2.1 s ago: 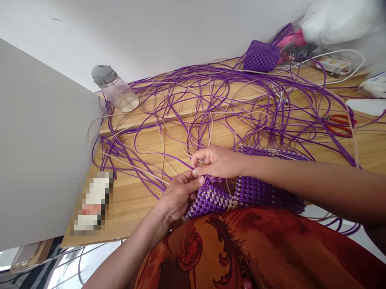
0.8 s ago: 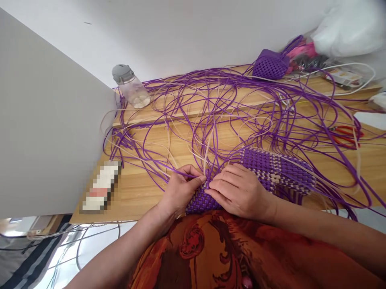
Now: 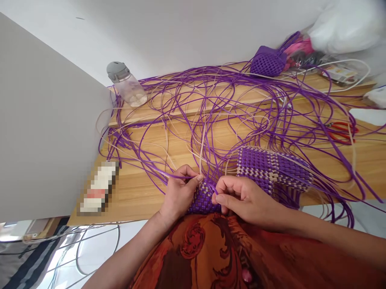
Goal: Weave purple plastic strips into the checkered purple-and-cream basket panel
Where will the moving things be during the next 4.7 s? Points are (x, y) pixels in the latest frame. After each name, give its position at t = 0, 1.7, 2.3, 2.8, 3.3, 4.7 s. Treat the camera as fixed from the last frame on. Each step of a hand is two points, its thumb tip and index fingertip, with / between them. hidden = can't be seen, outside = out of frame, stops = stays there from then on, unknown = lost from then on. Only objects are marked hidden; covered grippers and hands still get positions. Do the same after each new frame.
purple-and-cream woven basket panel: (250, 175) (243, 188) (242, 187) (245, 185) (240, 190) (231, 196)
purple plastic strip: (209, 184) (230, 150) (228, 154) (231, 150) hidden hidden
cream plastic strip: (201, 153) (201, 153) (201, 153) (201, 153) (203, 155) (199, 169)
left hand: (203, 175)/(197, 181) (209, 175)/(205, 183) (209, 177)/(207, 182) (208, 182)/(200, 175) (209, 178)/(203, 173) (206, 178)/(203, 180)
right hand: (215, 197)/(220, 201) (245, 128)/(252, 134) (244, 125)/(250, 128) (257, 119)/(258, 117) (202, 160)/(208, 163) (208, 167)/(209, 174)

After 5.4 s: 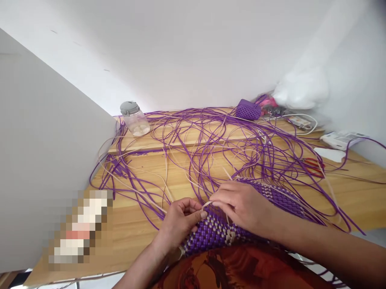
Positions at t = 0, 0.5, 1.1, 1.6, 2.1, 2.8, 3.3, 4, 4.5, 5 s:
purple-and-cream woven basket panel: (232, 231) (254, 208) (239, 226) (239, 230) (240, 225) (240, 219) (235, 231) (248, 203) stops
cream plastic strip: (208, 204) (201, 216) (199, 200) (202, 200) (203, 200) (205, 199) (203, 201) (209, 203) stops
right hand: (217, 202)/(213, 207) (201, 221)/(204, 225) (200, 201)/(199, 202) (202, 196)/(200, 196) (209, 197)/(207, 201) (204, 194)/(204, 196) (211, 204)/(212, 205) (216, 211)/(217, 217) (216, 211)/(225, 220) (221, 216)/(226, 223)

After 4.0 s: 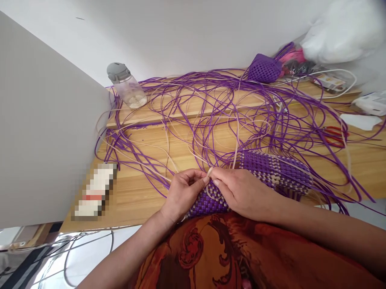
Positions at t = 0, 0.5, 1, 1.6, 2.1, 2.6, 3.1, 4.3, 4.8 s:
purple-and-cream woven basket panel: (253, 173) (254, 172) (254, 171) (257, 173) (245, 197) (244, 191) (252, 165) (243, 189) (246, 181)
purple plastic strip: hidden hidden hidden hidden hidden hidden (221, 186) (205, 171) hidden
left hand: (210, 179)/(209, 181) (215, 176)/(207, 186) (214, 180)/(206, 187) (212, 179)/(204, 186) (214, 180)/(206, 185) (218, 182)/(208, 184) (214, 180)/(205, 184) (215, 180)/(207, 183) (212, 179)/(204, 183)
right hand: (218, 181)/(218, 185) (218, 180)/(226, 188) (222, 185)/(227, 191) (225, 196)/(226, 198) (220, 180)/(224, 188) (214, 172)/(213, 177) (230, 188)/(224, 193) (206, 173)/(210, 173) unknown

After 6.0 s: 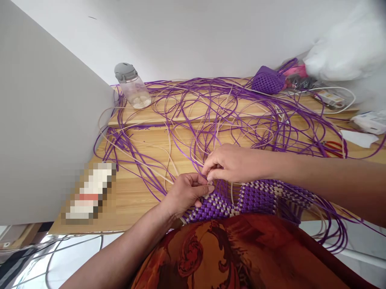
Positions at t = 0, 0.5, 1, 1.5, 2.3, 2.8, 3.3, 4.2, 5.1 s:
purple-and-cream woven basket panel: (247, 196) (250, 195) (247, 196) (248, 198) (249, 199) (248, 205) (248, 204) (248, 200) (247, 200)
purple plastic strip: (203, 173) (199, 166) (193, 162) (203, 161) (181, 162) (180, 162) (178, 161) (196, 176) (199, 177)
left hand: (216, 188)/(209, 189) (218, 189)/(211, 189) (219, 190)/(209, 189) (211, 182)/(209, 182) (212, 184)/(204, 186) (212, 184)/(204, 186) (214, 186)/(205, 185) (216, 186)/(209, 180) (207, 177)/(200, 181)
right hand: (211, 177)/(208, 180) (210, 180)/(210, 185) (198, 179)/(203, 180) (198, 179)/(200, 180) (218, 180)/(216, 183) (217, 184)/(217, 185) (219, 179)/(214, 182) (218, 179)/(217, 183) (218, 183)/(218, 185)

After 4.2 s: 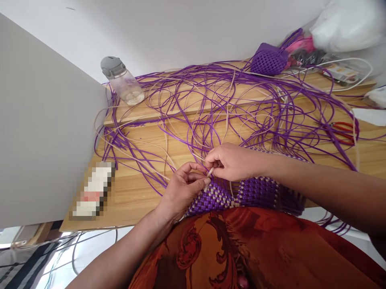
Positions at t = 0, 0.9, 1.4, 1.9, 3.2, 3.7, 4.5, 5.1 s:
purple-and-cream woven basket panel: (245, 191) (245, 191) (245, 191) (245, 191) (243, 189) (242, 191) (249, 172) (247, 175)
cream plastic strip: (210, 172) (210, 172) (209, 173) (209, 172) (210, 170) (206, 168) (203, 173) (213, 196)
purple plastic strip: (192, 169) (194, 171) (190, 165) (142, 147) (196, 167) (196, 172) (196, 177) (199, 177)
left hand: (212, 178)/(205, 173) (203, 170)/(196, 174) (202, 173)/(194, 174) (101, 92)/(106, 101) (208, 174)/(207, 181) (205, 178)/(209, 181) (204, 182)/(207, 184) (205, 181)/(207, 184)
right hand: (214, 171)/(214, 175) (214, 175)/(215, 177) (209, 179)/(210, 179) (211, 179)/(213, 180) (211, 174)/(214, 175) (210, 173)/(208, 173) (211, 190)/(211, 190) (215, 212)/(225, 216)

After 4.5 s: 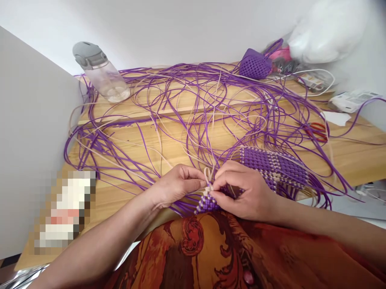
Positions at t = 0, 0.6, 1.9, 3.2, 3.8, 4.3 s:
purple-and-cream woven basket panel: (256, 173) (254, 175) (256, 177) (252, 188) (249, 186) (253, 188)
cream plastic strip: (208, 176) (222, 200) (219, 193) (226, 146) (221, 147) (224, 153)
left hand: (210, 186)/(212, 188) (212, 185)/(212, 188) (216, 181)/(213, 182) (219, 175)/(211, 188) (215, 177)/(209, 187) (202, 207)/(191, 200)
right hand: (219, 194)/(219, 194) (228, 218)/(237, 221) (223, 206)/(223, 214) (225, 141)/(214, 147) (224, 127)/(225, 138) (265, 197)/(255, 189)

